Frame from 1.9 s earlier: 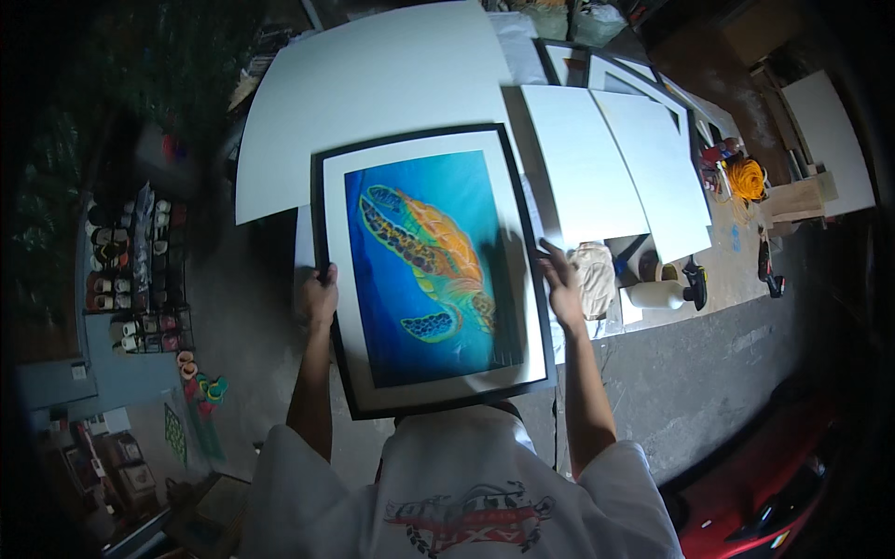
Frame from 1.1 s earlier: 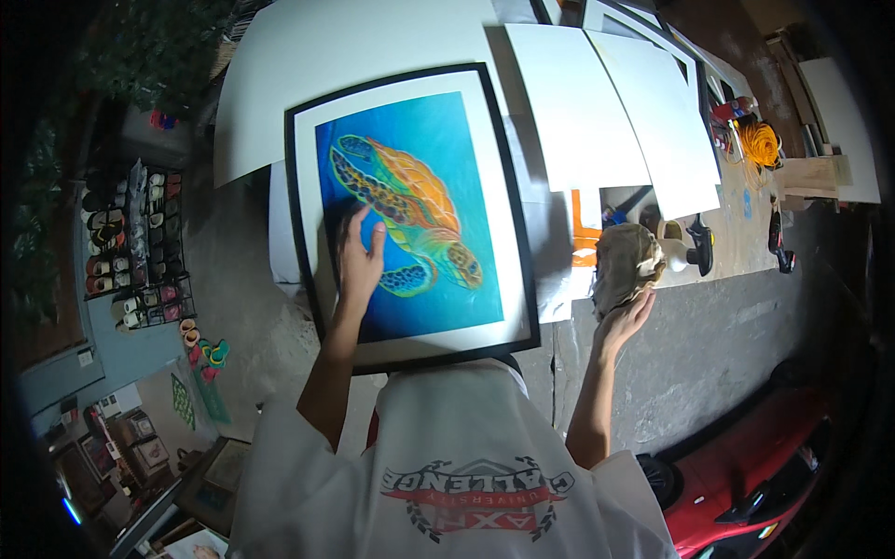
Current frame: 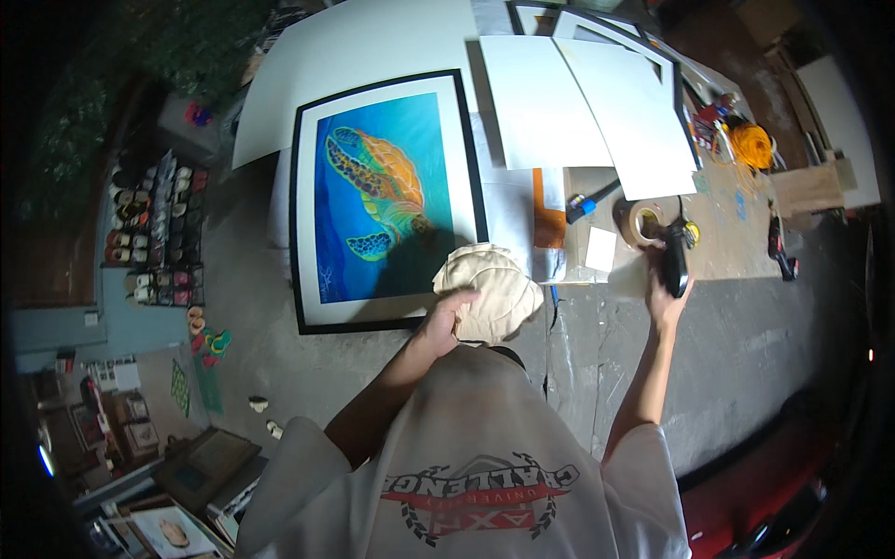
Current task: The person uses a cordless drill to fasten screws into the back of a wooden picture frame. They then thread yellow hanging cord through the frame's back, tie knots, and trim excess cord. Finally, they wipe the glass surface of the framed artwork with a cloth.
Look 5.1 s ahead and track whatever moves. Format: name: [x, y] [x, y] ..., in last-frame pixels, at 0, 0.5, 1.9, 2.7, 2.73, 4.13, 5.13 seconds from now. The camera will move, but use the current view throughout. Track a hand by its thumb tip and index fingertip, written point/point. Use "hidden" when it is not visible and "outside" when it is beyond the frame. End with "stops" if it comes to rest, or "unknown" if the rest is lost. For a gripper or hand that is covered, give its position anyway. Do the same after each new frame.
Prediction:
black-framed sea turtle painting: [385, 197] [385, 197] [385, 197] [390, 204] [393, 205] [405, 198] [414, 211]
beige wiping cloth: [489, 292] [568, 378] [513, 347] [382, 359] [381, 360] [447, 256] [484, 315]
white spray bottle with black trigger: [670, 261] [553, 454] [624, 241] stops
left hand: [473, 289]/[494, 285] [588, 356]/[591, 359] [510, 311]/[509, 317] [380, 327]/[403, 332] [375, 325]/[398, 329] [305, 319]/[321, 317] [311, 306]/[335, 309]
right hand: [641, 266]/[663, 241] [561, 433]/[568, 418] [634, 228]/[647, 220] [522, 324]/[488, 309] [524, 324]/[493, 305] [452, 288]/[446, 252] [469, 331]/[485, 311]

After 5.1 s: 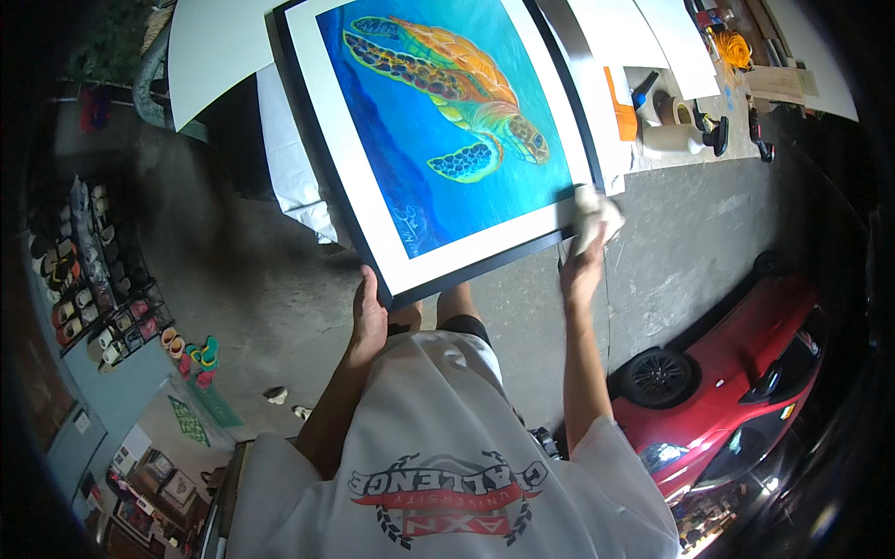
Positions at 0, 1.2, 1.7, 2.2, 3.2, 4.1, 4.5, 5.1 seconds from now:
black-framed sea turtle painting: [443, 116] [440, 110] [439, 119] [445, 97] [447, 101] [447, 104] stops
beige wiping cloth: [594, 219] [591, 162] outside [297, 11] [432, 256] [442, 270] [419, 270] [510, 10]
left hand: [361, 269]/[380, 260] [359, 246]/[387, 250] [358, 271]/[386, 273] [368, 268]/[396, 272] [372, 250]/[394, 240] [355, 243]/[374, 235] [352, 245]/[380, 239] [357, 256]/[380, 253]
right hand: [573, 239]/[583, 214] [572, 175]/[598, 151] outside [277, 42]/[272, 12] [445, 281]/[422, 258] [458, 298]/[445, 263] [419, 309]/[415, 272] [495, 32]/[505, 4]

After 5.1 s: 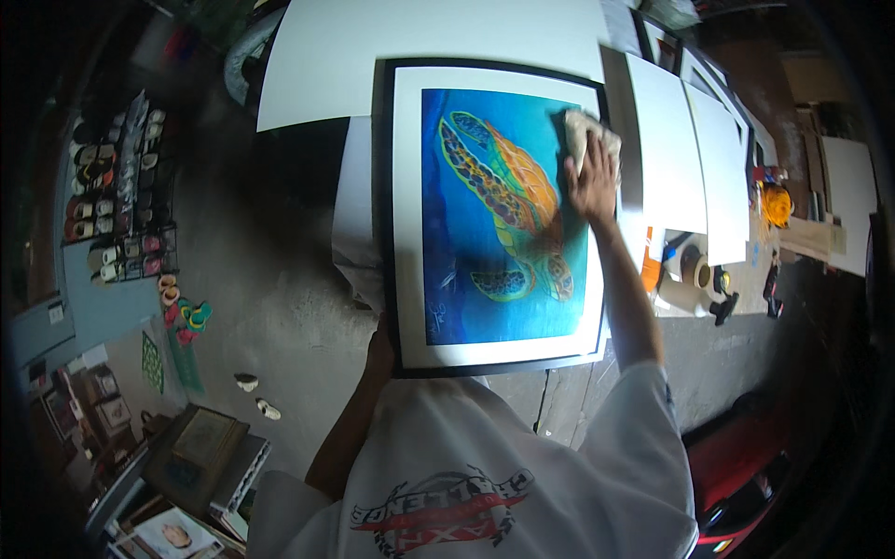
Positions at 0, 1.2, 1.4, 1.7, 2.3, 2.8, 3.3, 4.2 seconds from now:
black-framed sea turtle painting: [503, 212] [522, 206] [510, 207] [512, 208] [507, 212] [506, 214] [502, 205] [507, 213]
beige wiping cloth: [590, 144] [462, 347] [432, 136] [422, 127] [599, 293] [554, 77] [415, 223] [603, 343]
left hand: [379, 313]/[398, 314] [412, 339]/[408, 320] [408, 336]/[400, 314] [409, 327]/[403, 306] [386, 308]/[397, 295] [390, 328]/[396, 319] [354, 314]/[411, 317] [397, 307]/[407, 305]
right hand: [569, 161]/[587, 136] [453, 340]/[456, 304] [427, 174]/[433, 129] [408, 165]/[419, 118] [584, 311]/[611, 289] [526, 75]/[546, 58] [403, 256]/[390, 233] [576, 354]/[601, 343]

